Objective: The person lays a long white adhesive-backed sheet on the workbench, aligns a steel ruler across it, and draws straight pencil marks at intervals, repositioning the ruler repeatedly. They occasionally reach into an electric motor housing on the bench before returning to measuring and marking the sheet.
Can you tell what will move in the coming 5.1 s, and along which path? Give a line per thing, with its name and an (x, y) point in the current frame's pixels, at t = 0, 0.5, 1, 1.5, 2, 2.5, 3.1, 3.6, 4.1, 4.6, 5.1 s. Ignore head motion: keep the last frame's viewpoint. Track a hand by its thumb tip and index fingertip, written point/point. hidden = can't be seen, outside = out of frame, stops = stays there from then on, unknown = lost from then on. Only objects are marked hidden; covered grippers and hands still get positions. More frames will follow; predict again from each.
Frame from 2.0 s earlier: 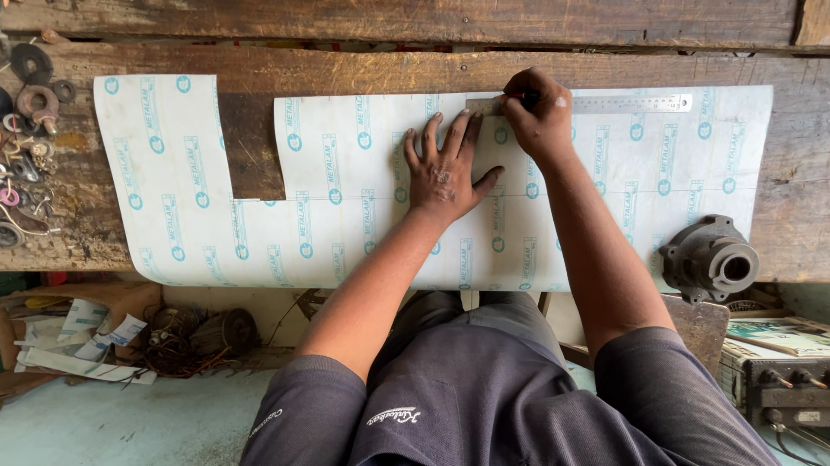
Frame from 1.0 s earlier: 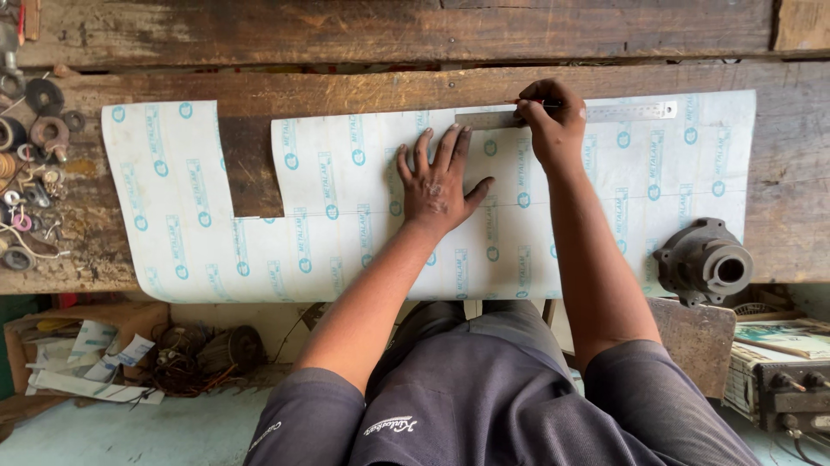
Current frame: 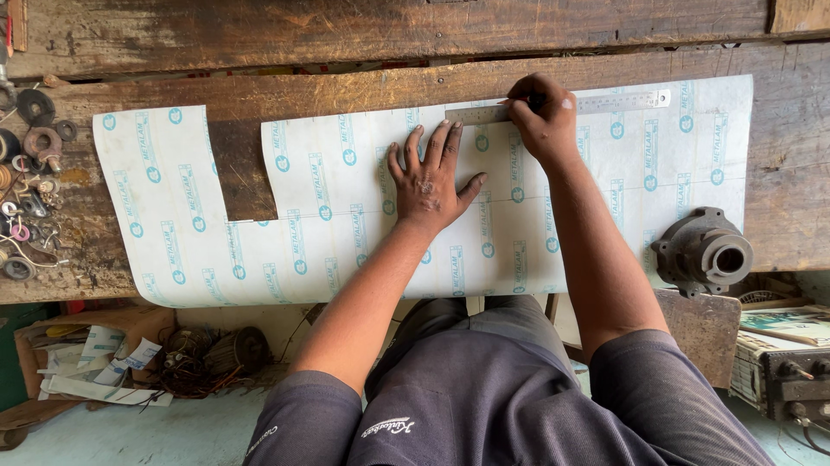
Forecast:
red pencil: (521, 100) (522, 103) (521, 103) (557, 92) (553, 100) (548, 100) (578, 94) (566, 100) (567, 100) (566, 100) (587, 96)
right hand: (512, 99)/(510, 94) (512, 99)/(512, 96) (511, 96)/(511, 94) (545, 83)/(544, 79) (536, 94)/(541, 91) (537, 92)/(540, 90) (568, 86)/(569, 83) (553, 96)/(556, 91) (556, 96)/(559, 96) (557, 93)/(557, 93) (580, 95)/(584, 91)

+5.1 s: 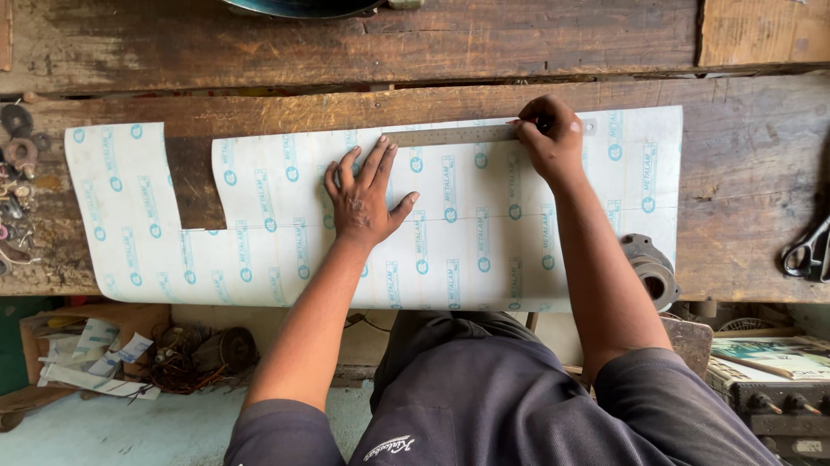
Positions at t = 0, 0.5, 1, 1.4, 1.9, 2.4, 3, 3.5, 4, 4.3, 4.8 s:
red pencil: (529, 122) (532, 122) (532, 123) (529, 122) (554, 122) (558, 122) (580, 114) (593, 118) (588, 119) (583, 118) (580, 117)
right hand: (522, 120)/(526, 116) (526, 122)/(527, 119) (525, 120)/(526, 119) (525, 116)/(525, 114) (554, 117)/(553, 114) (553, 118)/(554, 116) (573, 106)/(576, 105) (585, 116)/(588, 110) (576, 118)/(580, 114) stops

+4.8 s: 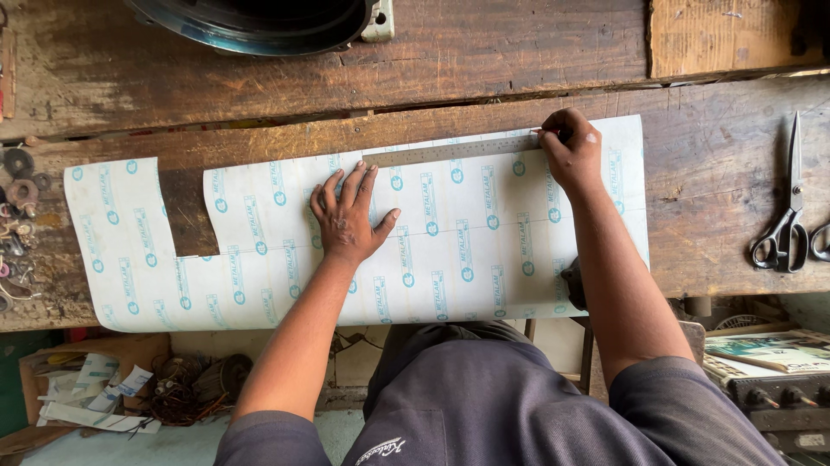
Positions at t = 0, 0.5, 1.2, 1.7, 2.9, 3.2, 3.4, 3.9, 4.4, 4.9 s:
steel ruler: (468, 149) (474, 143) (583, 144) (624, 126) (630, 139) stops
red pencil: (549, 131) (558, 135) (573, 143) (591, 136) (600, 157) (597, 156) (597, 154) (580, 138) (569, 134) (572, 134)
left hand: (398, 209)/(373, 169) (397, 203)/(373, 163) (507, 204)/(490, 150) (543, 188)/(519, 143) (546, 204)/(522, 160) (547, 205)/(530, 160) (546, 203)/(529, 159) (545, 203)/(528, 155) (550, 203)/(530, 157) (551, 204)/(530, 159)
right hand: (544, 127)/(546, 124) (555, 131)/(550, 111) (545, 182)/(560, 146) (569, 179)/(584, 143) (579, 197)/(588, 161) (577, 195)/(586, 160) (576, 192)/(586, 157) (568, 137)/(566, 132) (557, 133)/(559, 129) (559, 133)/(559, 129)

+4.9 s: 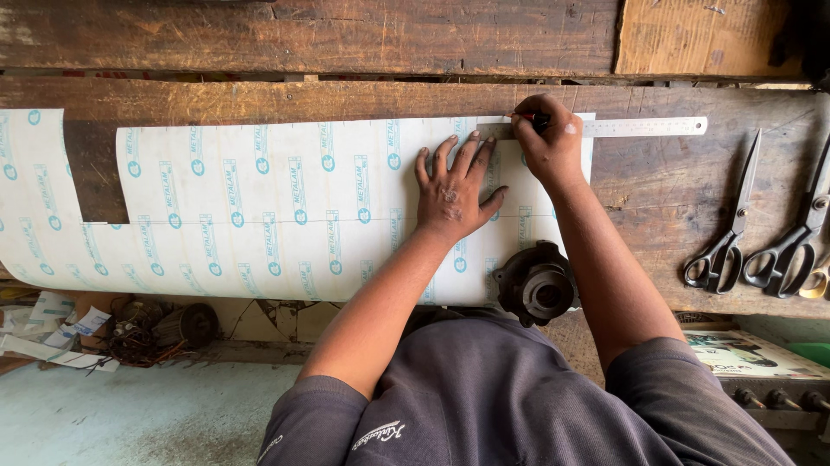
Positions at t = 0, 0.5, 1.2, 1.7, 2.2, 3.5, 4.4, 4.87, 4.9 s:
red pencil: (530, 120) (534, 115) (554, 122) (554, 121) (582, 121) (581, 118) (605, 118) stops
right hand: (517, 117)/(518, 113) (526, 108)/(528, 105) (542, 119)/(543, 114) (542, 117)/(542, 114) (570, 116)/(574, 111) (567, 112)/(570, 108) (591, 114)/(594, 111) stops

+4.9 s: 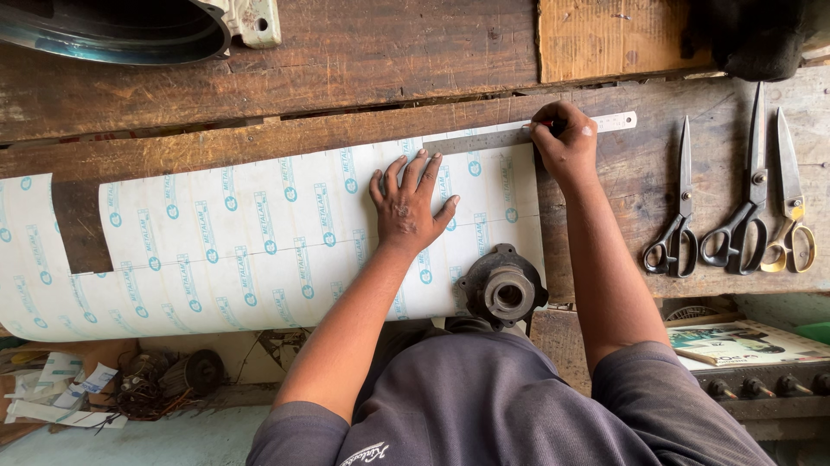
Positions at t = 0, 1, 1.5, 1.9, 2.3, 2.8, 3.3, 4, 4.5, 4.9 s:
steel ruler: (529, 135) (528, 131) (527, 168) (517, 168) (458, 177) (294, 232) (253, 247) (249, 245) (256, 246) (256, 245)
red pencil: (546, 123) hidden hidden hidden hidden (292, 240) (252, 257) stops
left hand: (453, 199)/(435, 158) (454, 195)/(435, 153) (450, 178)/(434, 154) (396, 222)/(377, 200) (254, 273)/(223, 258) (226, 297)/(198, 271) (216, 278)/(176, 251) (206, 292)/(178, 261) stops
right hand: (535, 122)/(536, 119) (544, 138)/(542, 121) (530, 182)/(528, 168) (510, 185)/(514, 173) (447, 196)/(455, 184) (296, 269)/(291, 246) (254, 287)/(246, 259) (248, 277)/(241, 255) stops

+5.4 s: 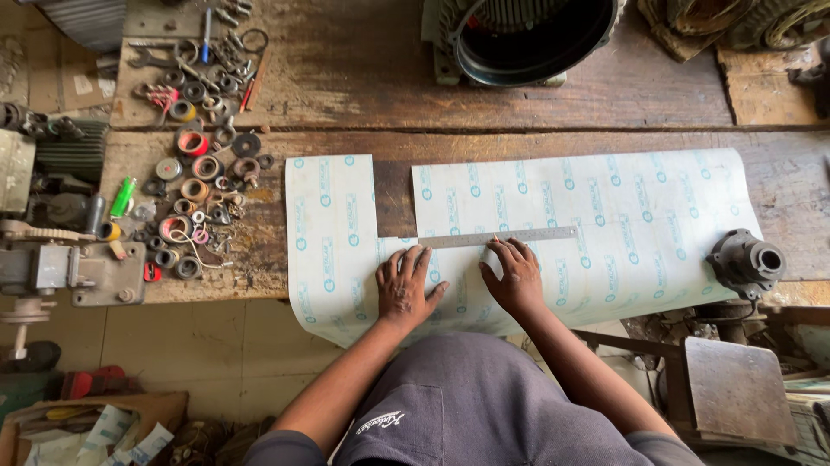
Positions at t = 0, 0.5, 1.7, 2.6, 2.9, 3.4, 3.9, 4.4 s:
red pencil: (497, 242) (633, 419) (636, 448) (484, 259) (483, 262) (495, 259) (577, 256) (573, 255)
left hand: (444, 285)/(426, 249) (444, 285)/(424, 249) (442, 290)/(423, 252) (443, 295)/(424, 256) (443, 296)/(424, 256) (419, 286)/(397, 255) (390, 292)/(347, 257) (397, 293)/(349, 252)
right hand: (481, 263)/(489, 242) (578, 400)/(581, 396) (545, 452)/(564, 439) (472, 278)/(467, 260) (471, 280)/(467, 264) (480, 277)/(481, 258) (527, 277)/(574, 236) (526, 277)/(570, 237)

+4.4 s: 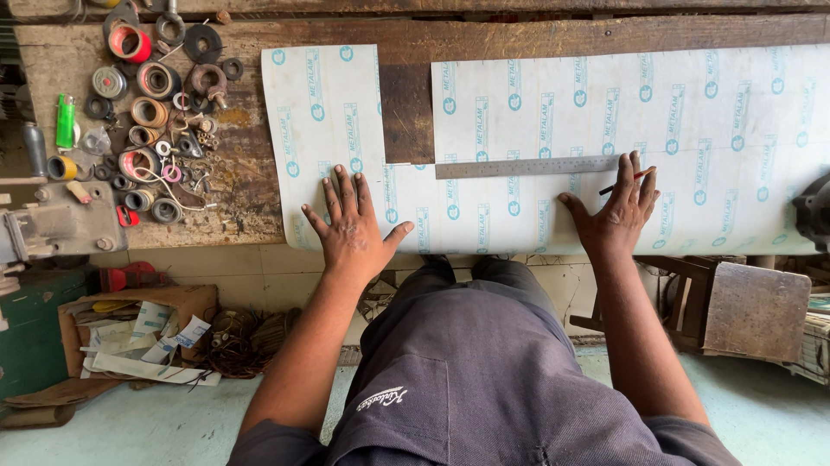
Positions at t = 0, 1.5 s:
red pencil: (626, 180) (617, 159)
left hand: (411, 224)/(354, 175) (414, 206)/(380, 155)
right hand: (562, 201)/(628, 157) (559, 178)/(595, 157)

